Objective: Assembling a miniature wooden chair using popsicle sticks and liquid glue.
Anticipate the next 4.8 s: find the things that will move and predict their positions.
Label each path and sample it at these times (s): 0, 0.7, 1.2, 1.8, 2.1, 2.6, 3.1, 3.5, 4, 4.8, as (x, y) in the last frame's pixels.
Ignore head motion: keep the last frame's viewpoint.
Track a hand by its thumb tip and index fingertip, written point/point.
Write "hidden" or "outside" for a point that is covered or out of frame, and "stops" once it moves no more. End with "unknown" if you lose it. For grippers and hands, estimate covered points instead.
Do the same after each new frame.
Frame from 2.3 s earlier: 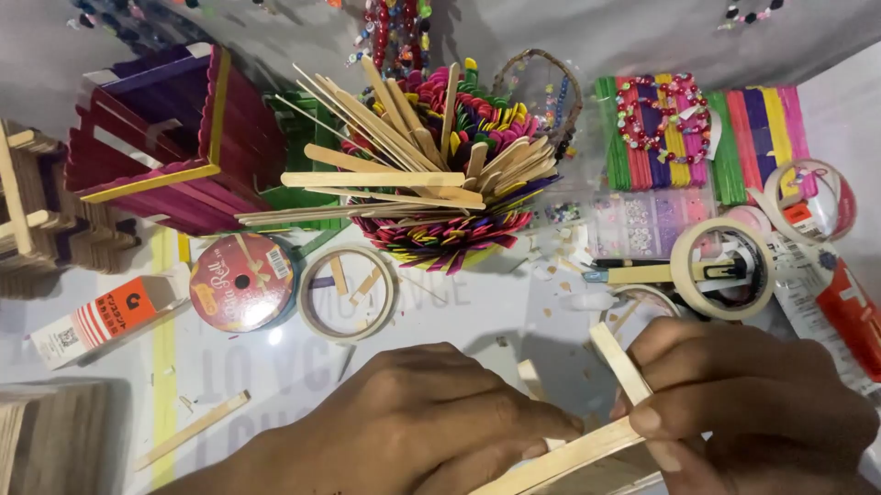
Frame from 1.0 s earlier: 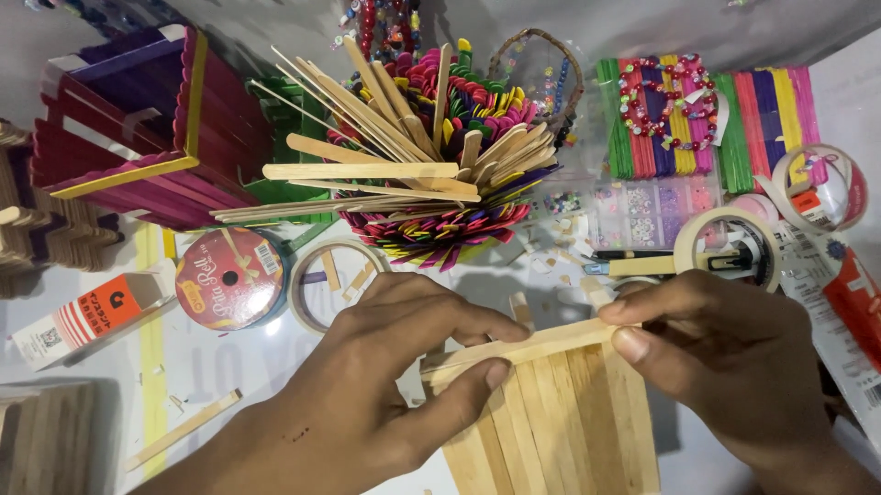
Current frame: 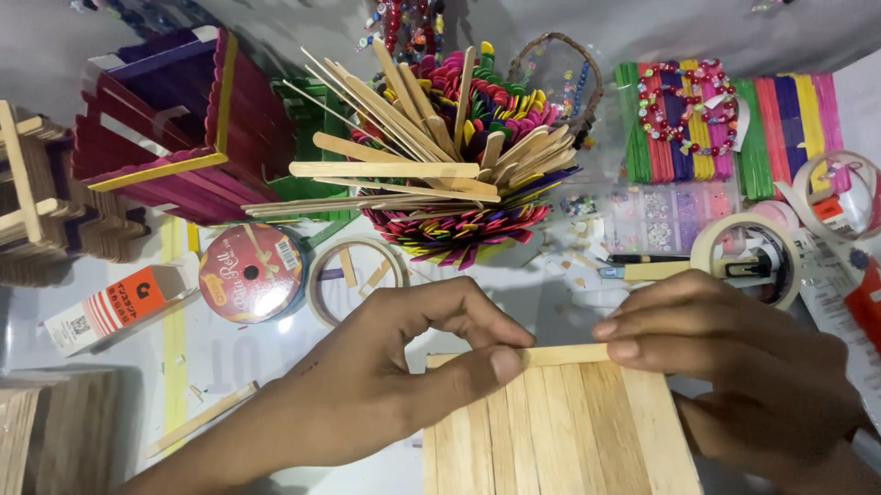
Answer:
popsicle stick chair: (551, 424) (596, 408) (566, 407) (573, 429) (584, 415) (575, 400) (545, 417) (513, 425) (514, 421) (638, 380)
left hand: (516, 359)/(526, 351) (520, 406)/(542, 376) (508, 423)/(515, 411) (484, 423)/(543, 408) outside/(514, 372) (535, 437)/(524, 400) (512, 406)/(521, 354) (488, 383)/(519, 345) (498, 371)/(519, 341) (434, 456)/(449, 384)
right hand: (625, 370)/(616, 351) (718, 446)/(685, 400) (712, 358)/(689, 378) (614, 438)/(610, 400) (656, 412)/(654, 379) (646, 449)/(640, 341) (616, 461)/(606, 386) (616, 465)/(593, 427) (616, 458)/(606, 414) (750, 295)/(746, 255)

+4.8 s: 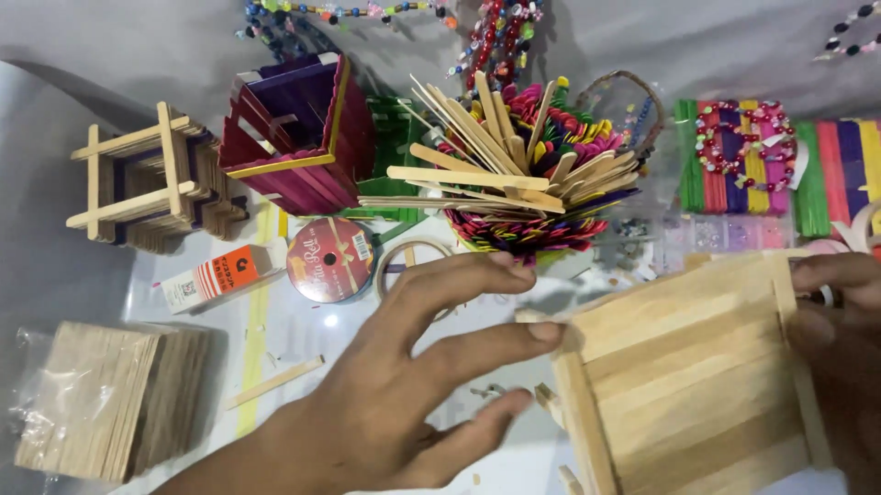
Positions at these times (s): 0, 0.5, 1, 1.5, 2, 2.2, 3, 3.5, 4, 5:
popsicle stick chair: (688, 378) (696, 369) (649, 365) (586, 420) (593, 443) (617, 420) (598, 431) (615, 435) (621, 434) (636, 436)
left hand: (521, 397)/(543, 334) (564, 397)/(568, 364) (532, 377)/(535, 325) (523, 387)/(555, 372) (547, 348)/(584, 328) (534, 349)/(580, 315) (563, 358)/(603, 360) (573, 372)/(611, 379) (595, 370)/(629, 357) (608, 379)/(634, 373)
right hand: (802, 321)/(800, 284) (791, 317)/(796, 279) (772, 326)/(774, 274) (728, 391)/(702, 348) (651, 416)/(644, 396) (677, 380)/(674, 366) (626, 376)/(607, 373) (632, 392)/(619, 387) (630, 385)/(608, 371) (620, 400)/(631, 393)

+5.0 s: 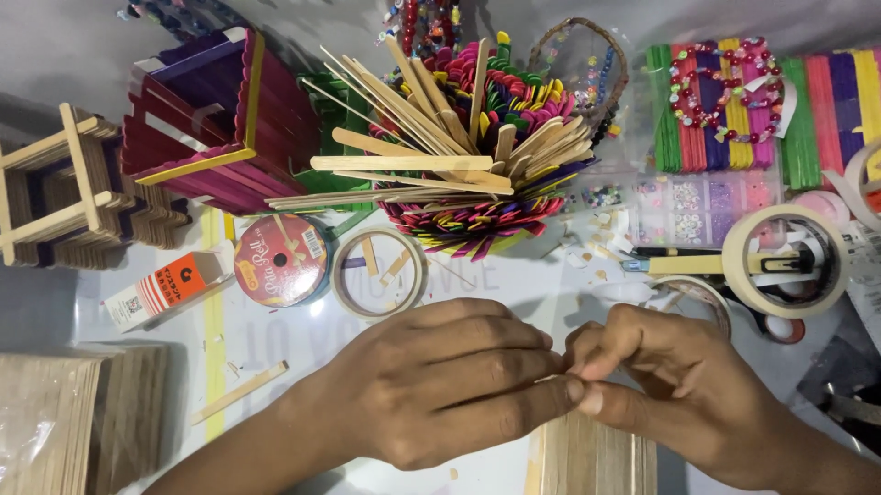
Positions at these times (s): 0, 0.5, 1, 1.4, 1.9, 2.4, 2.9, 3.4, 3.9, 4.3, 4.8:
popsicle stick chair: (592, 451) (591, 449) (580, 449) (595, 429) (605, 435) (585, 430) (602, 430) (589, 434) (579, 432) (579, 445) (565, 443)
left hand: (544, 404)/(579, 388) (548, 403)/(577, 387) (555, 402)/(578, 394) (536, 393)/(535, 378) (534, 391)/(571, 379) (496, 388)/(557, 368) (505, 399)/(559, 370) (504, 384)/(560, 375) (471, 406)/(545, 395) (495, 437)/(505, 399) (486, 431)/(455, 379)
right hand: (584, 399)/(596, 391) (602, 392)/(586, 388) (585, 393)/(568, 369) (630, 366)/(605, 358) (607, 365)/(593, 362) (636, 360)/(601, 359) (640, 348)/(613, 349) (623, 366)/(608, 364) (615, 388)/(614, 378) (581, 402)/(589, 399) (564, 398)/(556, 393)

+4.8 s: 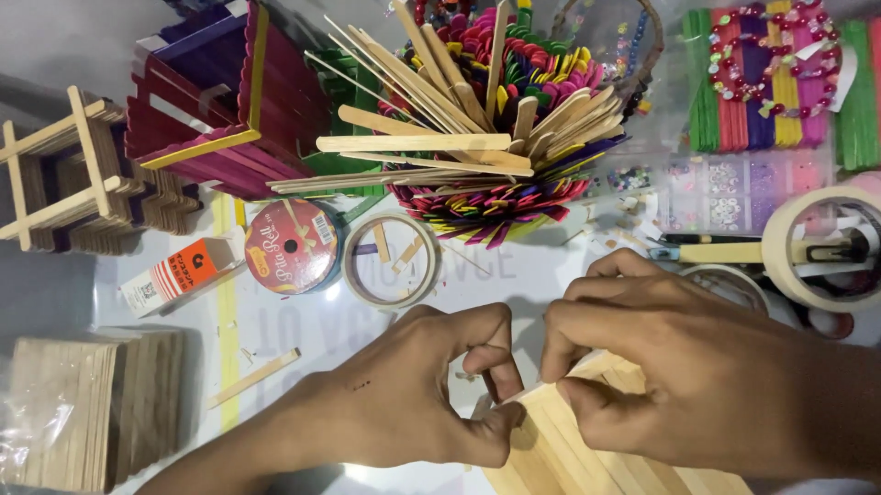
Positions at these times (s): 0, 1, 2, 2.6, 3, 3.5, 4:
popsicle stick chair: (585, 443) (539, 392) (603, 345) (607, 323) stops
small white glue bottle: hidden (657, 286) (621, 373) (616, 390) stops
left hand: (500, 427)/(468, 373) (438, 363)/(384, 343) (525, 348)/(469, 341) (535, 345)/(477, 336) stops
right hand: (585, 393)/(576, 389) (645, 307)/(651, 269) (635, 382)/(623, 329) (615, 396)/(624, 356) (616, 394)/(627, 358) (620, 399)/(626, 364) (616, 393)/(625, 356)

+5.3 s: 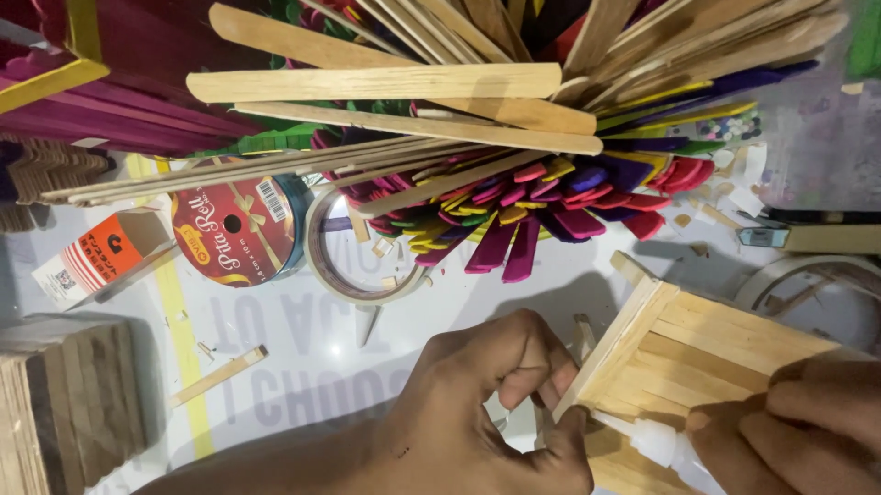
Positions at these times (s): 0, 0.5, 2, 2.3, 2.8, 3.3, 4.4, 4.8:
small white glue bottle: (677, 454) (675, 457) (659, 467) (668, 460) (674, 459) (678, 456) (672, 461) (668, 461)
left hand: (575, 417)/(512, 404) (561, 416)/(494, 413) (561, 420)/(492, 406) (564, 421)/(501, 411) (567, 422)/(499, 409) (563, 421)/(499, 411) (566, 416)/(503, 404) (572, 413)/(510, 404)
right hand: (740, 402)/(706, 399) (730, 412)/(718, 414) (749, 427)/(704, 425) (765, 440)/(708, 415) (753, 416)/(710, 417) (764, 439)/(713, 407) (766, 407)/(712, 411) (710, 462)/(701, 427)

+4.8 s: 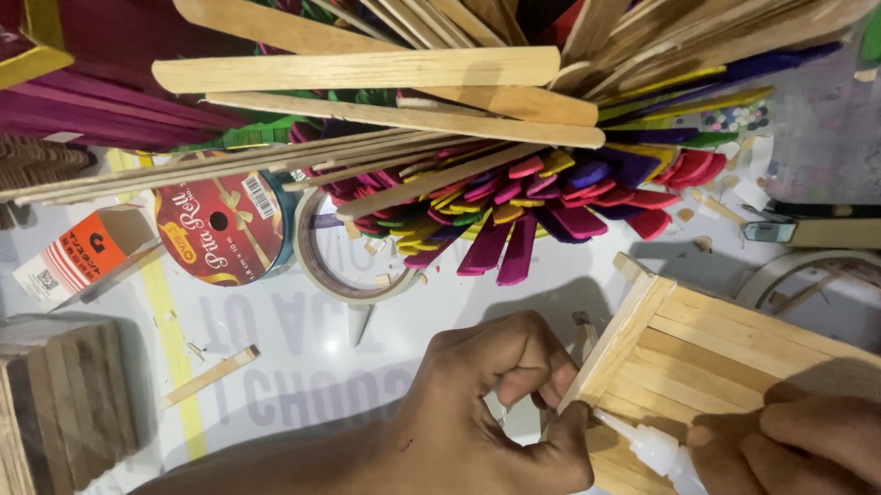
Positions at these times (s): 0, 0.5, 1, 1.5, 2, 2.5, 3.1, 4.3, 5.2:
popsicle stick chair: (695, 381) (699, 381) (698, 383) (700, 382) (697, 385) (750, 426) (772, 413) (759, 476) (760, 494)
small white glue bottle: (672, 459) (671, 458) (678, 453) (683, 448) (797, 397) outside outside outside outside
left hand: (576, 415)/(512, 407) (576, 416)/(509, 405) (579, 417)/(508, 407) (578, 417)/(511, 406) (584, 411)/(510, 403) (567, 421)/(493, 413) (583, 425)/(518, 406) outside/(537, 480) outside/(753, 450)
right hand: (715, 461)/(706, 426) (742, 443)/(704, 422) (769, 428)/(711, 408) (783, 405)/(722, 403) unknown

